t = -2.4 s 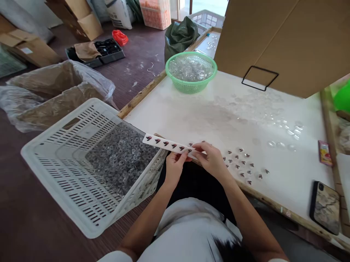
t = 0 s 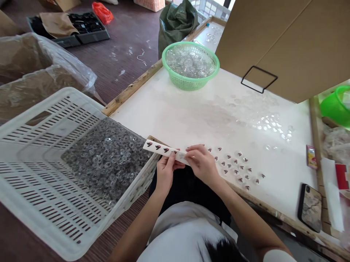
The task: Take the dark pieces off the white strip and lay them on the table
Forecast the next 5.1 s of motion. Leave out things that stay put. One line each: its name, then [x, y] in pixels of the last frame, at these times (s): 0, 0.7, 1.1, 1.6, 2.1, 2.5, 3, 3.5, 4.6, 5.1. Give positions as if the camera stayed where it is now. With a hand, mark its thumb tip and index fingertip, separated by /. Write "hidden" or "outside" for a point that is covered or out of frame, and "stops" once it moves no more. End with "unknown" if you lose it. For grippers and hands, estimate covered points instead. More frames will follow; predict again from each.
white backing strip: [175, 153] [173, 155] [173, 158] [174, 157] [171, 158] [172, 159] stops
small dark sticker piece: [184, 156] [199, 135] hidden hidden hidden hidden hidden hidden hidden hidden
small dark sticker piece: [174, 152] [167, 151] [167, 153] [183, 136] [188, 130] [185, 136] hidden hidden hidden hidden
small dark sticker piece: [166, 150] [159, 149] [160, 151] [160, 149] [157, 149] [158, 150] [160, 152] [162, 149] [197, 127] [193, 132]
small dark sticker piece: [158, 147] [152, 146] [152, 148] [152, 147] [149, 146] [150, 147] [153, 148] [156, 144] stops
small dark sticker piece: [149, 144] [143, 144] [143, 145] [144, 144] [142, 144] [143, 144] [145, 145] [149, 139] stops
left hand: [174, 154]/[178, 151] [167, 153]/[172, 151] [169, 155]/[174, 152] [161, 152]/[170, 153] [158, 151]/[168, 152] [158, 152]/[168, 153] [161, 155]/[169, 158] [171, 157]/[173, 155] stops
right hand: [192, 154]/[188, 156] [202, 135]/[200, 136] [192, 143]/[189, 141] [186, 137]/[185, 138] [190, 130]/[189, 131] [187, 135]/[185, 135] [169, 147]/[167, 145] [176, 138]/[177, 139] [198, 127]/[200, 128] [195, 131]/[194, 132]

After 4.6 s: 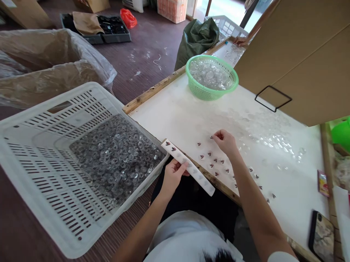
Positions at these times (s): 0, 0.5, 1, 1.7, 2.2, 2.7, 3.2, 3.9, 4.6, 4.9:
white backing strip: [189, 166] [188, 167] [190, 170] [185, 165] [187, 171] stops
small dark sticker piece: [173, 149] [173, 150] [177, 151] [174, 153] [207, 134] [203, 134] [197, 142] hidden hidden hidden
small dark sticker piece: [167, 143] [167, 144] [172, 146] [169, 146] [169, 147] [169, 147] [170, 148] [179, 143] [198, 127] [195, 132]
right hand: [213, 137]/[215, 138] [209, 141]/[208, 141] [184, 151]/[183, 151] [177, 156]/[176, 158] [209, 132]/[210, 133] [206, 133]/[204, 134] [201, 139]/[198, 137] [183, 142]/[184, 144] [200, 126]/[199, 127] [199, 131]/[196, 130]

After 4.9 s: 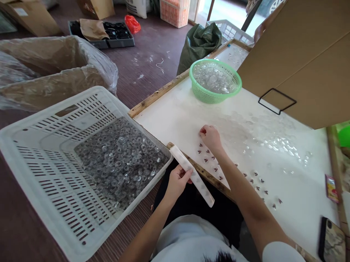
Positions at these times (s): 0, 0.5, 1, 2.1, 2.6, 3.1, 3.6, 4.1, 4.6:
white backing strip: [192, 174] [195, 175] [196, 176] [187, 181] [189, 176] [196, 177] [187, 181] [183, 177] [177, 180]
small dark sticker piece: [200, 134] [198, 143] hidden hidden hidden hidden hidden hidden hidden
left hand: [193, 170]/[193, 170] [197, 173]/[194, 171] [199, 175]/[196, 173] [188, 176]/[185, 175] [192, 174]/[189, 172] [200, 174]/[196, 173] [189, 177]/[186, 177] [183, 171]/[182, 172] [178, 173]/[177, 173]
right hand: [203, 133]/[200, 132] [202, 140]/[197, 140] [265, 196]/[270, 173] [156, 127]/[150, 125] [240, 159]/[234, 158] [256, 203]/[249, 187] [210, 151]/[204, 143] [198, 148]/[202, 133] [174, 130]/[172, 119]

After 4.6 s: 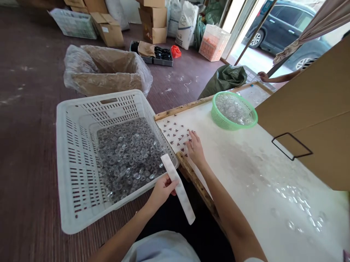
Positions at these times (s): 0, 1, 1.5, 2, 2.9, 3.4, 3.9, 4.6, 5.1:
white backing strip: [178, 187] [172, 172] [183, 174] [194, 230] [174, 166] [175, 167] [171, 167] [180, 164] [183, 166]
small dark sticker piece: hidden hidden hidden hidden [209, 181] [209, 182] [238, 181] [256, 191] [243, 194]
small dark sticker piece: hidden hidden hidden hidden [203, 179] [205, 179] [201, 178] [208, 178] [210, 181]
small dark sticker piece: hidden hidden hidden hidden [193, 174] [196, 175] [191, 174] [198, 173] [200, 176]
small dark sticker piece: hidden hidden hidden hidden [185, 170] [187, 171] [183, 170] [190, 169] [192, 172]
small dark sticker piece: hidden hidden hidden hidden [178, 167] [180, 168] [175, 168] [184, 166] [186, 168]
small dark sticker piece: hidden hidden hidden hidden [170, 164] [172, 164] [168, 165] [178, 163] [180, 164]
small dark sticker piece: hidden hidden hidden hidden [162, 160] [165, 160] [161, 162] [172, 159] [174, 160]
small dark sticker piece: hidden hidden hidden hidden [154, 157] [157, 157] [153, 159] [167, 156] [169, 156]
small dark sticker piece: hidden hidden hidden hidden [147, 154] [150, 153] [146, 157] [162, 153] [164, 153]
left hand: [181, 180]/[179, 180] [186, 178]/[186, 175] [192, 177]/[191, 175] [205, 203]/[202, 200] [192, 173]/[191, 168] [193, 174]/[192, 169] [190, 173]/[188, 168] [197, 173]/[193, 168] [199, 176]/[196, 171]
right hand: [188, 141]/[189, 131] [203, 186]/[198, 180] [207, 188]/[206, 183] [207, 182]/[197, 181] [211, 182]/[207, 179] [210, 182]/[209, 182] [239, 182]/[238, 183] [257, 191]/[258, 194] [246, 195]/[246, 194]

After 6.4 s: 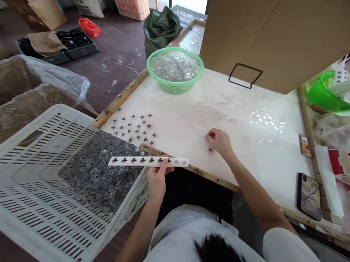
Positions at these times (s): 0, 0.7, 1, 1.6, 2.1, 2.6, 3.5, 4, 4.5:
white backing strip: [149, 162] [152, 162] [156, 159] [152, 162] [157, 161] [163, 161] [167, 164] stops
small dark sticker piece: [207, 137] [202, 153] stops
small dark sticker piece: [169, 161] [174, 162] [201, 128] [198, 139] [195, 151] stops
small dark sticker piece: [160, 160] [167, 162] [164, 159] [162, 161] [170, 164] [200, 131] [198, 144] stops
small dark sticker piece: [151, 160] [159, 162] [156, 158] [154, 161] [162, 162] [166, 159] [169, 162] [178, 160] [218, 131]
small dark sticker piece: [143, 160] [149, 161] [148, 157] [145, 160] [153, 161] [157, 158] [161, 160] [166, 159] [163, 160]
small dark sticker piece: [133, 160] [139, 161] [139, 156] [136, 159] [144, 158] [149, 158] [153, 158] [159, 157] [156, 156]
small dark sticker piece: [124, 160] [129, 161] [131, 155] [127, 159] [135, 157] [140, 156] [144, 155] [151, 154] [148, 153]
small dark sticker piece: [115, 160] [118, 162] [123, 154] [118, 158] [125, 156] [131, 156] [136, 154] [142, 151] [140, 151]
right hand: [209, 137]/[208, 138] [176, 161]/[173, 164] [202, 129]/[203, 130] [199, 140]/[197, 141] [176, 162]/[172, 162] [201, 132]/[201, 133] [199, 142]/[196, 143] [182, 160]/[180, 163] [221, 132]/[222, 133]

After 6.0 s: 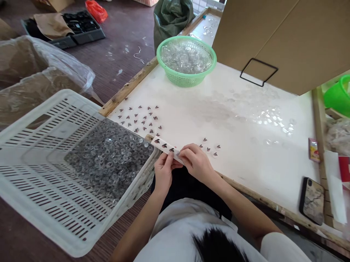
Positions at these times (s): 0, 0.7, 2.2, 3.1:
white backing strip: [177, 155] [179, 162] [180, 165] [188, 166]
small dark sticker piece: [179, 154] [199, 124] [192, 140] [192, 140]
small dark sticker piece: [172, 150] [167, 153] [174, 156] [219, 124]
small dark sticker piece: [165, 146] [159, 150] [167, 154] [170, 150]
small dark sticker piece: [157, 141] [151, 146] [160, 151] [163, 147]
right hand: [182, 156]/[180, 159] [201, 123]/[200, 124] [175, 155]/[172, 156] [220, 124]/[222, 125]

